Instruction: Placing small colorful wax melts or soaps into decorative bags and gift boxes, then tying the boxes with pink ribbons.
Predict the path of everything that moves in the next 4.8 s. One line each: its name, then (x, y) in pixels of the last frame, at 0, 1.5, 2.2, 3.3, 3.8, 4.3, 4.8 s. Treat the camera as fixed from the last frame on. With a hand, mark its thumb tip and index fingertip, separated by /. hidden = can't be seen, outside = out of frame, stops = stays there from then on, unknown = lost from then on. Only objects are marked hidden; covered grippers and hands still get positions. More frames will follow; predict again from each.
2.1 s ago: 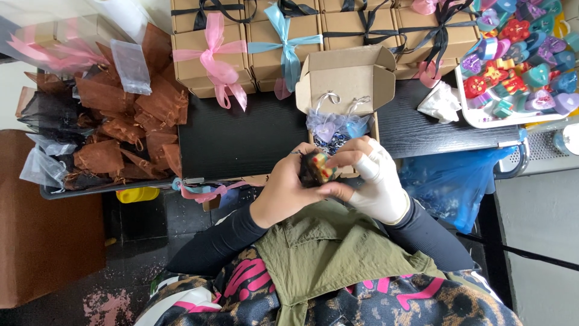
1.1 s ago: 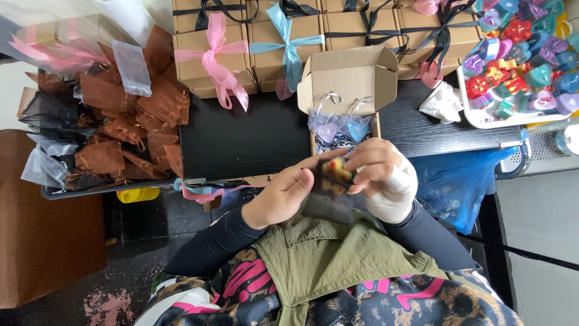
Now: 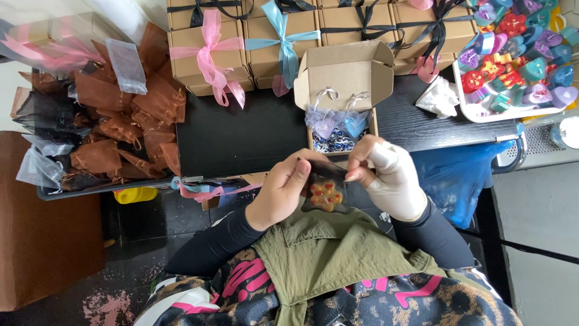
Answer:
black organza pouch: (326, 187) (321, 169) (345, 143) (337, 146) (346, 144) (346, 144) (320, 155)
yellow and red flower-shaped soap: (326, 196) (317, 173) (339, 145) (337, 151) (345, 146) (343, 148) (340, 147)
small cardboard gift box: (343, 109) (343, 109) (343, 109) (343, 109) (343, 109) (348, 125) (344, 123)
left hand: (305, 163)/(326, 166) (293, 131)/(302, 108) (323, 151)/(321, 145) (322, 153)/(324, 138) (335, 170)/(297, 113) (333, 167)/(288, 103) (328, 170)/(306, 115)
right hand: (342, 181)/(355, 172) (322, 186)/(333, 147) (342, 138)/(353, 124) (337, 147)/(339, 140) (382, 121)/(394, 112) (396, 139)/(380, 104) (304, 185)/(313, 140)

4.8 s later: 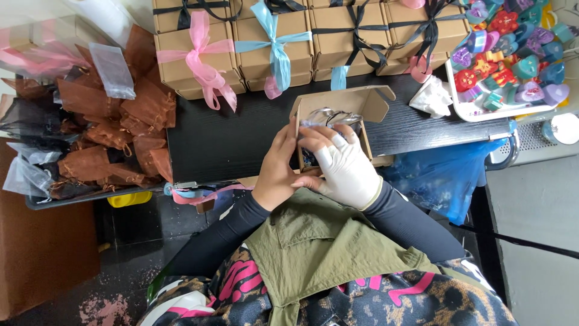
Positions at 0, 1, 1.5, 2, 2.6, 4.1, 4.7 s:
black organza pouch: (311, 158) (332, 141) hidden hidden hidden hidden hidden
small cardboard gift box: (332, 127) (328, 140) (340, 159) (331, 160) (325, 168) (327, 116) (328, 112)
left hand: (320, 171)/(297, 117) (313, 162)/(290, 125) (316, 193)/(306, 142) (309, 176)/(295, 131) (300, 176)/(294, 153) (181, 189)/(165, 195) (166, 194)/(164, 190)
right hand: (295, 188)/(303, 142) (342, 183)/(366, 111) (351, 175)/(369, 130) (344, 169)/(375, 115) (351, 178)/(361, 151) (331, 135)/(336, 120) (334, 133)/(339, 123)

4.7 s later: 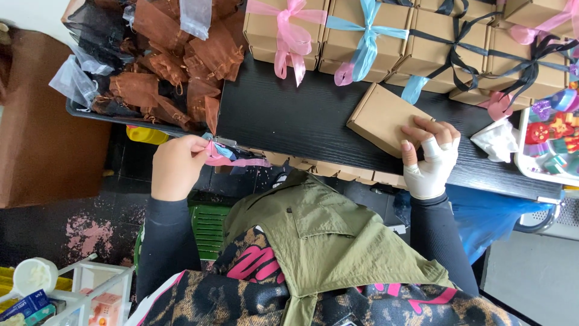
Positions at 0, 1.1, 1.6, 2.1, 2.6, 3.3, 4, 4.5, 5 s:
small cardboard gift box: (389, 121) (389, 121) (389, 121) (389, 121) (389, 121) (389, 121) (389, 121) (402, 115) (392, 125)
pink ribbon: (222, 158) (222, 157) (205, 154) (266, 190) (356, 184) (432, 169) (373, 166) (323, 161) (352, 168)
left hand: (208, 149)/(206, 145) (211, 143)/(211, 144) (178, 156)/(178, 154) (257, 192)/(263, 189) (347, 186)/(350, 173) (317, 159)/(326, 153) (286, 156)/(291, 150) (304, 166)/(320, 162) (336, 131)/(372, 138)
right hand: (399, 139)/(406, 130) (405, 134)/(410, 129) (405, 134)/(408, 129) (379, 159)/(381, 160) (351, 199)/(343, 176) (540, 188)/(542, 193) (464, 141)/(491, 119) (399, 142)/(445, 105) (378, 166)/(431, 140)

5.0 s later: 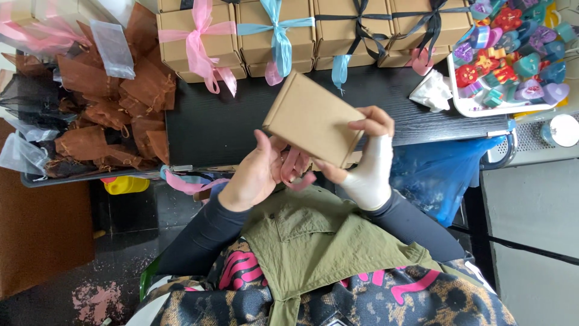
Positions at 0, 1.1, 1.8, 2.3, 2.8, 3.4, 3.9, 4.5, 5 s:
small cardboard gift box: (314, 119) (285, 140) (293, 128) stops
pink ribbon: (293, 168) (339, 139) (340, 127) (259, 142) (322, 115) (324, 127) (311, 127) (309, 133) (316, 131)
left hand: (264, 138)/(307, 134) (267, 125)/(271, 106) (279, 148)/(266, 123) (243, 135)/(237, 151) (320, 131)/(324, 124) (316, 155)/(316, 112) (317, 172)/(309, 104) (308, 175)/(313, 101) (310, 176)/(308, 101)
right hand: (318, 159)/(355, 123) (369, 129)/(369, 143) (359, 124)/(373, 111) (338, 129)/(346, 116) (302, 135)/(306, 133) (322, 117)/(323, 101) (315, 124)/(320, 123) (309, 136)/(319, 142) (311, 139)/(310, 104)

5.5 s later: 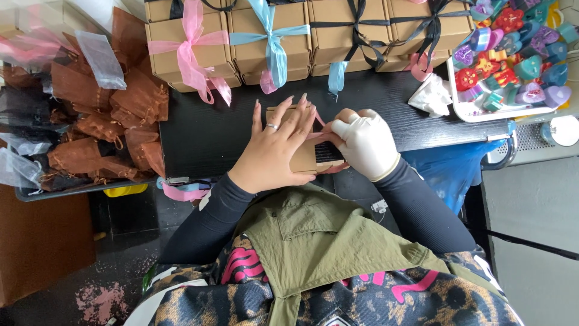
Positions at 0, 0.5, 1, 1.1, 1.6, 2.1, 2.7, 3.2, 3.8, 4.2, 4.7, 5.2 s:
small cardboard gift box: (291, 140) (291, 140) (299, 135) (300, 135) (305, 136) (304, 137) (291, 128) (291, 142) (314, 155) (316, 151) (323, 152) (341, 153)
pink ribbon: (319, 136) (339, 130) (346, 126) (349, 123) (358, 124) (359, 140) (348, 124) (305, 136) (305, 140) (312, 144) (313, 144) (331, 153)
left hand: (311, 179)/(312, 107) (312, 179)/(322, 119) (316, 176)/(330, 122) (317, 176)/(331, 123) (316, 177)/(331, 128) (316, 175)/(329, 128) (322, 153)/(322, 121) (309, 133)/(317, 104) (301, 130)/(303, 105) (300, 138)/(304, 118) (299, 137)/(304, 117) (290, 144)/(294, 127)
right hand: (330, 135)/(330, 132) (368, 125)/(364, 113) (387, 118)/(388, 109) (397, 115)/(399, 109) (413, 116)/(419, 103) (432, 151)/(434, 159) (285, 169)/(282, 163) (324, 110)/(332, 106) (314, 126)/(315, 115) (327, 149)/(344, 149) (338, 155)/(350, 171) (361, 160)/(370, 172)

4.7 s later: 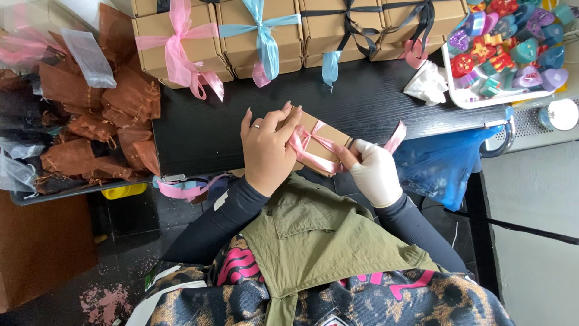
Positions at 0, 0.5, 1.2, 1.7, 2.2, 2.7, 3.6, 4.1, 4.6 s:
small cardboard gift box: (318, 143) (335, 142) (353, 145) (344, 157) (340, 160) (355, 142) (367, 146) (361, 151) (360, 165)
pink ribbon: (311, 138) (329, 146) (345, 153) (338, 160) (333, 164) (334, 150) (358, 156) (361, 149) (367, 155)
left hand: (297, 130)/(300, 110) (287, 138)/(291, 120) (283, 157)/(294, 153) (299, 179)/(302, 171) (300, 166)/(296, 162) (302, 155)/(305, 153) (318, 165)/(311, 161) (313, 167)/(308, 171) (309, 170)/(299, 174)
right hand: (337, 147)/(350, 164) (360, 152)/(369, 164) (377, 154)/(394, 157) (370, 158)/(381, 159) (361, 165)/(375, 164) (382, 175)/(393, 171) (391, 158)/(408, 157) (395, 139)/(392, 149) (396, 141)/(380, 144)

